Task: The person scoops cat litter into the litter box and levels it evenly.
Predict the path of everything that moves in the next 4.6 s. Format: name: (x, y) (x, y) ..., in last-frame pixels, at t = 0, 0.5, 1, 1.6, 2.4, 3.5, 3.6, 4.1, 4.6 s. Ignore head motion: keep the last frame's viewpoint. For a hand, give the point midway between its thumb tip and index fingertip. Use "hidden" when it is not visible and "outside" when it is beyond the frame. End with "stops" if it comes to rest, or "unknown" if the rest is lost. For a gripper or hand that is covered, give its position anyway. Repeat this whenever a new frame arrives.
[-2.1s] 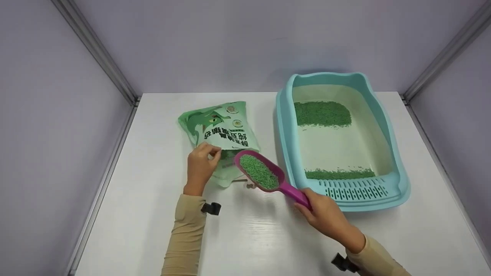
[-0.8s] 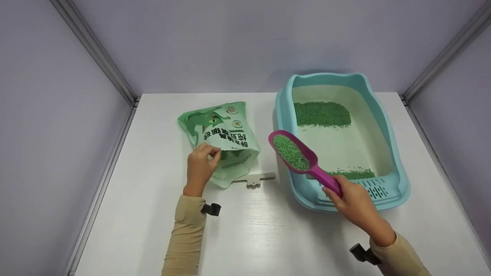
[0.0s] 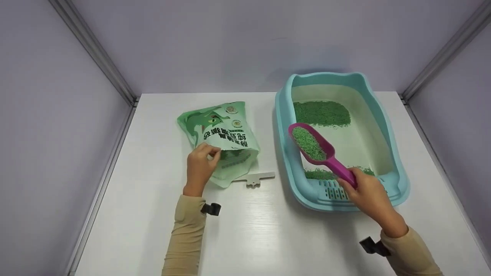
magenta plastic scoop: (318, 151) (327, 146) (323, 145) (320, 146) (315, 141) (309, 132) (309, 132) (313, 138) (322, 150)
right hand: (341, 176) (347, 170) (343, 167) (338, 161) (332, 151) (324, 138) (324, 138) (331, 142) (343, 153)

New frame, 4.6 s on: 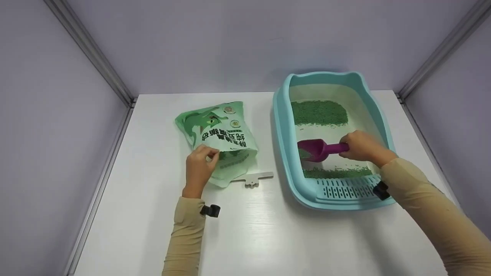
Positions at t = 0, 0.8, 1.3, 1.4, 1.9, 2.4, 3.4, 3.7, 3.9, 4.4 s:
magenta plastic scoop: (320, 150) (328, 161) (330, 158) (330, 157) (330, 157) (335, 150) (344, 147) (337, 146) (331, 147) (316, 151)
right hand: (341, 152) (356, 159) (356, 160) (356, 160) (356, 162) (361, 162) (374, 167) (368, 168) (363, 169) (348, 168)

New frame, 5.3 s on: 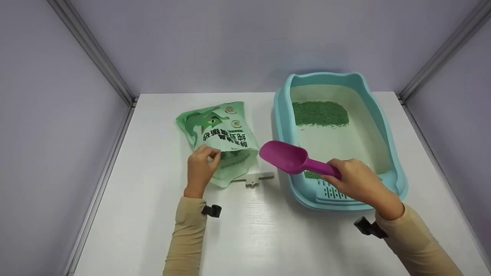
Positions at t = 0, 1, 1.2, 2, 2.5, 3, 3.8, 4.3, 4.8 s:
magenta plastic scoop: (294, 160) (274, 172) (271, 172) (259, 172) (257, 172) (255, 166) (248, 162) (247, 156) (246, 153)
right hand: (325, 175) (304, 183) (300, 184) (286, 187) (281, 187) (275, 179) (262, 175) (258, 169) (256, 167)

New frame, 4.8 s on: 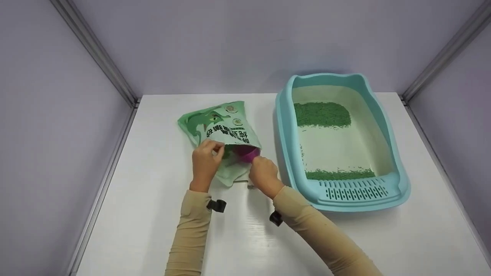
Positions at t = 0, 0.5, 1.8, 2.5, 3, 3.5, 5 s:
magenta plastic scoop: (248, 154) (244, 154) (245, 155) (246, 158) (244, 162) (244, 167) (247, 178)
right hand: (257, 168) (254, 167) (254, 167) (257, 172) (256, 179) (259, 186) (269, 200)

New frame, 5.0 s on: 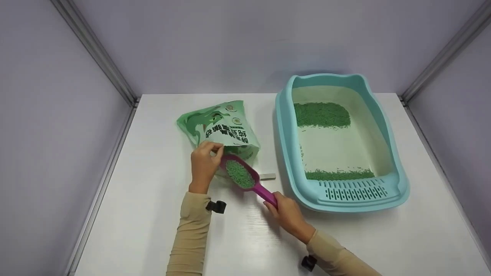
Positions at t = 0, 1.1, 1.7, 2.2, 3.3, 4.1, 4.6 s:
magenta plastic scoop: (246, 178) (257, 176) (265, 173) (274, 169) (297, 157) (317, 146) (326, 143)
right hand: (269, 200) (284, 198) (294, 196) (303, 192) (323, 182) (340, 173) (347, 170)

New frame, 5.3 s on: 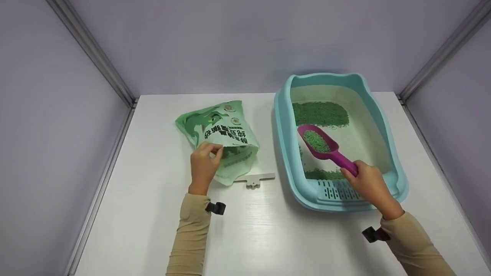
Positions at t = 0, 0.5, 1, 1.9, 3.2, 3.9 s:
magenta plastic scoop: (323, 146) (321, 148) (318, 147) (310, 139) (339, 135) (362, 133)
right hand: (345, 169) (342, 166) (336, 160) (326, 146) (352, 140) (374, 137)

